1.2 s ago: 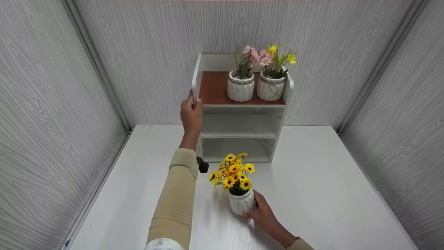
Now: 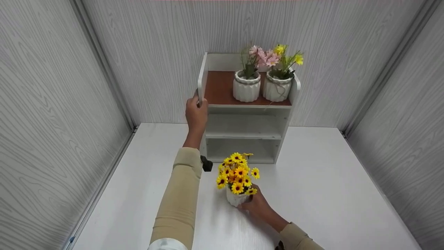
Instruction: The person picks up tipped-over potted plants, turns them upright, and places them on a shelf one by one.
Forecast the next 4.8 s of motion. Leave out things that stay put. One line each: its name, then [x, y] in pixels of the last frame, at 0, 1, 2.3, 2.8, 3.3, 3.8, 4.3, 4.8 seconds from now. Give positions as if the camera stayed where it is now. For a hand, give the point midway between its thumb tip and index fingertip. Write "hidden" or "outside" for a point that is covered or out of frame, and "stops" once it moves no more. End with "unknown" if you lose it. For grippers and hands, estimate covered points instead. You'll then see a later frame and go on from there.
white pot with yellow sunflowers: [237, 184] [237, 185] [244, 159] [239, 128] [229, 93] [222, 85] [221, 81] [221, 79]
right hand: [235, 191] [237, 183] [241, 159] [235, 127] [226, 97] [220, 86] stops

